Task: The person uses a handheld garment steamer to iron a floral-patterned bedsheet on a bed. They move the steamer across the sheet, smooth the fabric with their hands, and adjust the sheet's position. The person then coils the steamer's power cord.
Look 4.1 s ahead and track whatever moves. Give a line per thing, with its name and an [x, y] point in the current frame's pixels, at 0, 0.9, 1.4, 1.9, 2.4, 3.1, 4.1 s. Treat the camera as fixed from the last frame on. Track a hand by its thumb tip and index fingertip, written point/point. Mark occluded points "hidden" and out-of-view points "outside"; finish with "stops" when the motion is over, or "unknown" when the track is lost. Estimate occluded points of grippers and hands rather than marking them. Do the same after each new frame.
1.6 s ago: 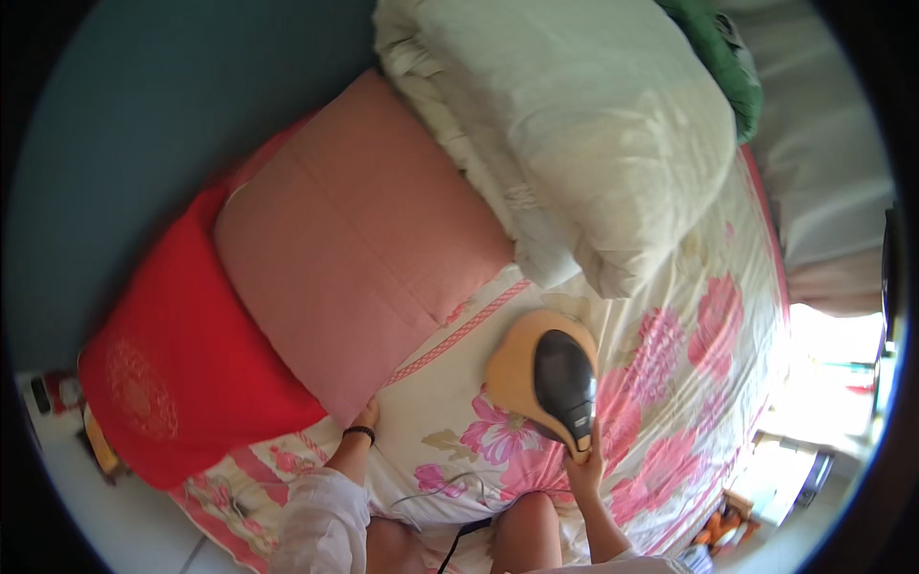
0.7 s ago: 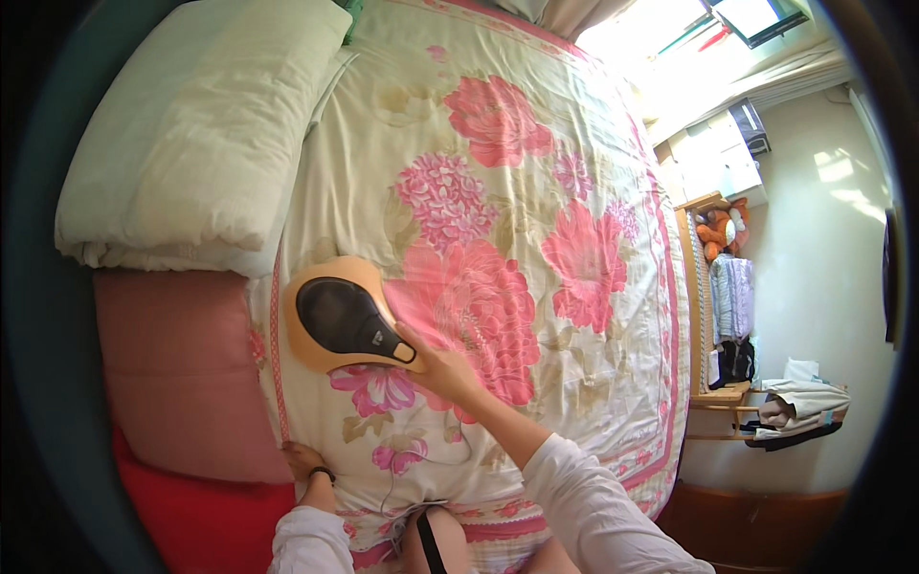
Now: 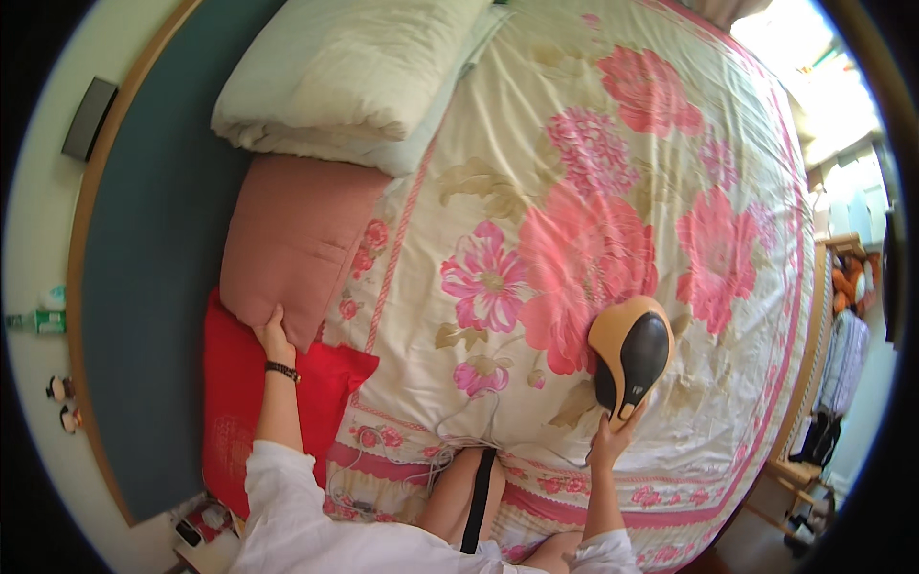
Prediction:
tan and black handheld steamer: [632, 354] [482, 355] [576, 389] [371, 374] [278, 482] [218, 410] [470, 441]
dusty pink pillow: [299, 244] [305, 276] stops
left hand: [283, 304]/[274, 296] [382, 384]/[362, 365] [384, 413]/[368, 398] [381, 537]/[358, 530] unknown
right hand: [607, 420]/[644, 402] [529, 416]/[535, 376] [610, 442]/[616, 415] [430, 415]/[426, 398] [324, 509]/[311, 485] [254, 434]/[240, 406] [509, 488]/[511, 459]

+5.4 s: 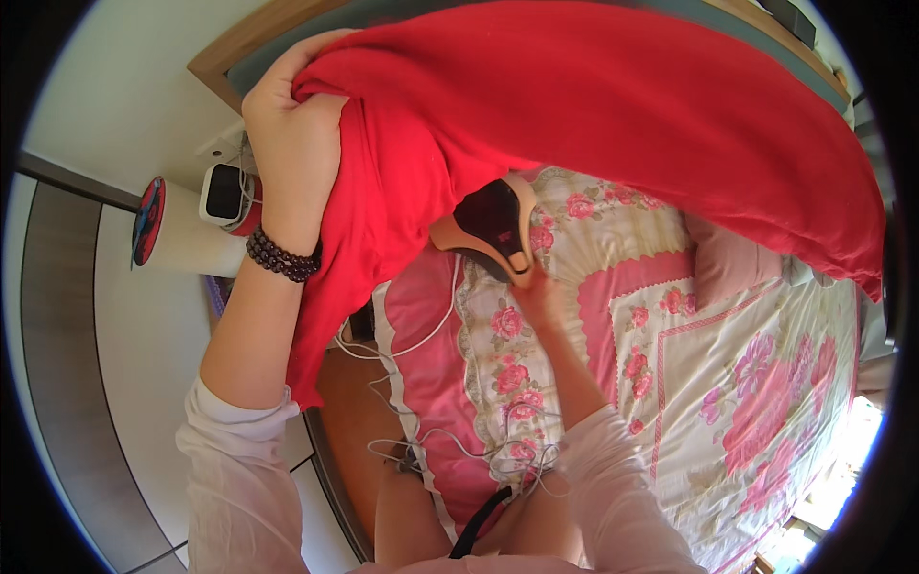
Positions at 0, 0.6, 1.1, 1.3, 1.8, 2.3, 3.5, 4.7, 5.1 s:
tan and black handheld steamer: [488, 225] [615, 292] [438, 297] [426, 266] [506, 406] [667, 407] [533, 451] [530, 513] [504, 427]
red embroidered pillow: [546, 122] [498, 143] [453, 114] [502, 149] [539, 241] [525, 257] stops
grey power cord: [467, 448] [467, 448] [467, 448] [467, 448] [467, 448] [467, 448] [364, 449] hidden [429, 500]
left hand: [330, 91]/[351, 37] [293, 132]/[305, 80] [277, 110]/[290, 63] [288, 124]/[306, 75] [547, 303]/[577, 267] [538, 309]/[579, 283] [214, 450]/[211, 442] [406, 451]/[400, 453] [377, 515]/[383, 513]
right hand: [512, 284]/[532, 254] [604, 356]/[618, 347] [452, 373]/[479, 344] [435, 325]/[460, 292] [487, 475]/[526, 456] [623, 439]/[642, 442] [474, 490]/[495, 489] [466, 531]/[482, 533] [426, 456]/[467, 461]

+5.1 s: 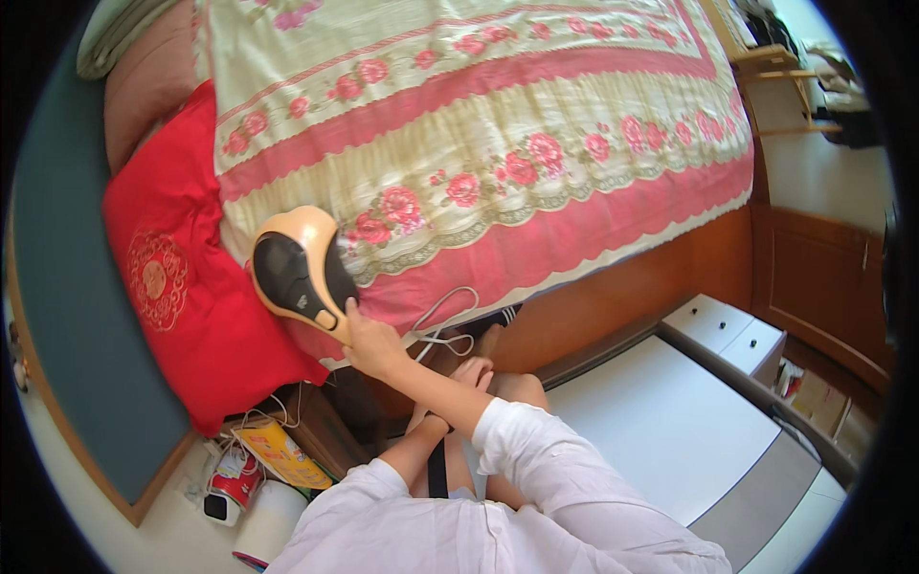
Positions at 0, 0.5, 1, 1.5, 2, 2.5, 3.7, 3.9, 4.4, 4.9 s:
tan and black handheld steamer: [302, 270] [329, 244] [535, 162] [624, 169] [480, 169] [493, 31] [466, 24] outside outside outside
grey power cord: [442, 323] [480, 323] [522, 323] [530, 232] [532, 148] [530, 82] stops
left hand: [489, 373]/[487, 365] [471, 310]/[473, 303] [524, 382]/[535, 375] [520, 275]/[515, 273] [519, 288]/[517, 290] [524, 289]/[519, 294] [424, 100]/[396, 86] [425, 105]/[398, 92] stops
right hand: [352, 347]/[359, 297] [374, 320]/[382, 273] [559, 246]/[577, 216] [629, 243]/[635, 234] [536, 248]/[535, 200] [521, 92]/[535, 75] [510, 81]/[519, 75] [453, 8]/[464, 8] outside outside

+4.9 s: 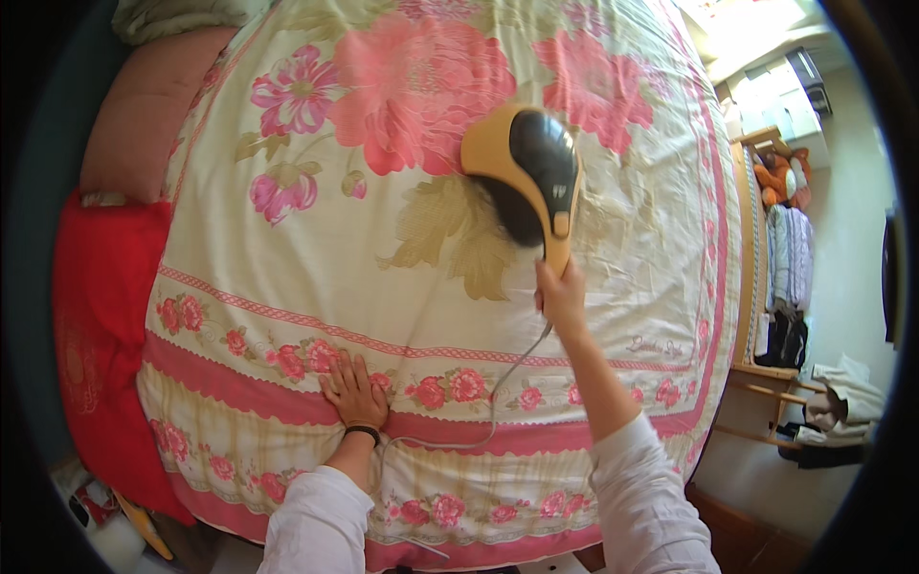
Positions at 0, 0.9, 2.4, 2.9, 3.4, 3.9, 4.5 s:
tan and black handheld steamer: [528, 172] [573, 224] [625, 219] [538, 460] [533, 300] [524, 270] [505, 519]
grey power cord: [481, 430] [481, 430] [481, 430] [481, 430] [481, 430] [481, 430] outside
left hand: [373, 382]/[355, 355] [369, 386]/[348, 358] [370, 383]/[349, 356] [367, 382]/[346, 354] [367, 381]/[348, 352] [368, 373]/[351, 345] outside
right hand: [538, 258]/[545, 264] [552, 314]/[557, 314] [620, 286]/[623, 295] [505, 535]/[515, 524] [533, 404]/[537, 395] [529, 370]/[530, 369] [535, 555]/[537, 546]

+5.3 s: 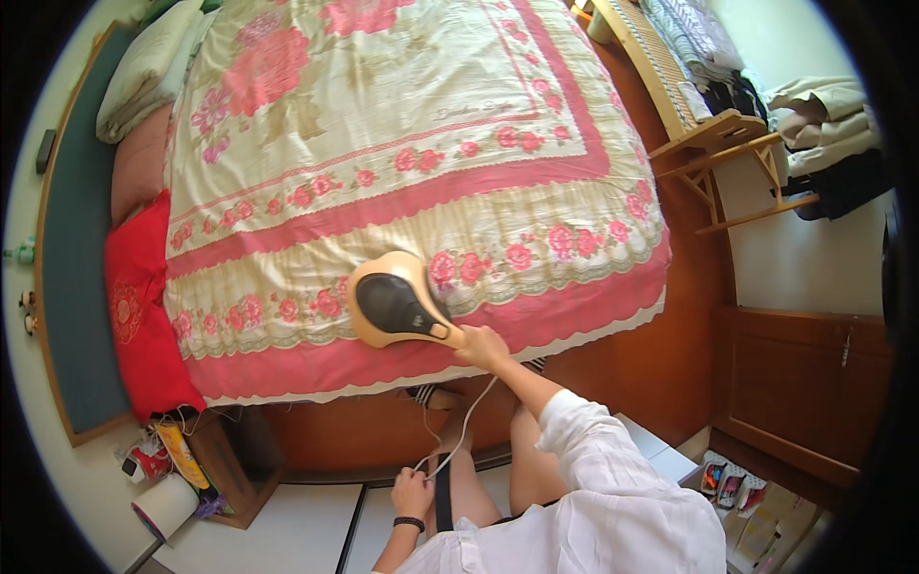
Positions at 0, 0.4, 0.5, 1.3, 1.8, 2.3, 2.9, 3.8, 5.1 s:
tan and black handheld steamer: [398, 303] [544, 279] [578, 273] [581, 174] [524, 174] [543, 179] [534, 113] outside outside
grey power cord: [452, 445] [504, 449] [525, 453] [756, 308] [504, 231] hidden hidden outside outside
left hand: [430, 482]/[424, 481] [449, 496]/[439, 500] [455, 503]/[443, 508] [762, 449]/[756, 421] [510, 225]/[485, 236] [568, 229]/[553, 232] [575, 143]/[560, 150] [518, 7]/[508, 10] outside
right hand: [458, 350]/[463, 336] [591, 334]/[595, 327] [616, 330]/[619, 323] [601, 225]/[603, 225] [696, 312]/[690, 309] [745, 307]/[743, 310] [731, 157]/[729, 161] [666, 34]/[666, 38] outside

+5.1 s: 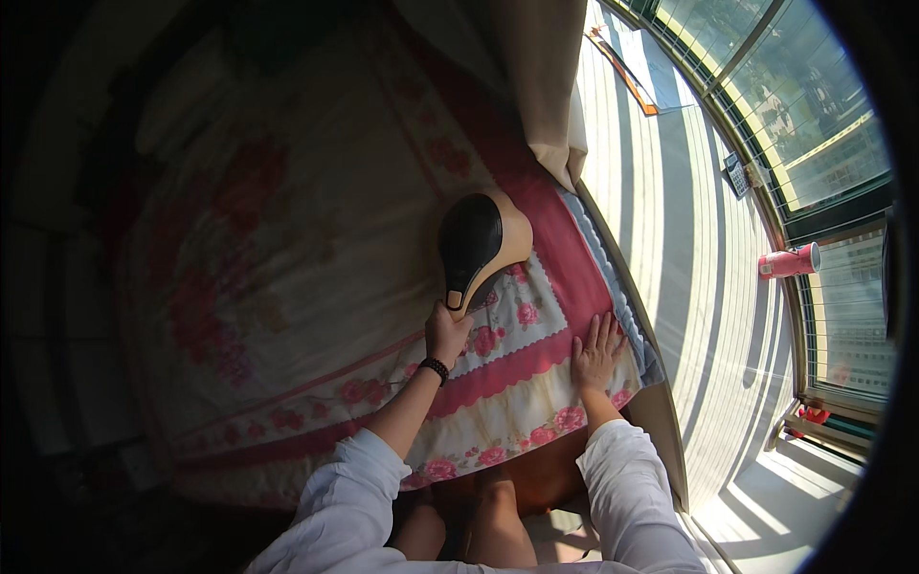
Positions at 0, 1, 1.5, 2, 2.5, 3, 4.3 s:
tan and black handheld steamer: [480, 244] [557, 309] [542, 224] [592, 338] [611, 377] [543, 245] [405, 102]
left hand: [465, 315]/[451, 309] [555, 384]/[534, 377] [578, 293]/[560, 297] [619, 410]/[596, 411] [546, 416]/[548, 411] [564, 393]/[562, 386] [495, 325]/[457, 272]
right hand: [576, 340]/[597, 316] [575, 340]/[595, 314] [569, 346]/[584, 324] [622, 416]/[618, 405] [603, 448]/[611, 441] [561, 308]/[570, 308] [432, 127]/[437, 100]

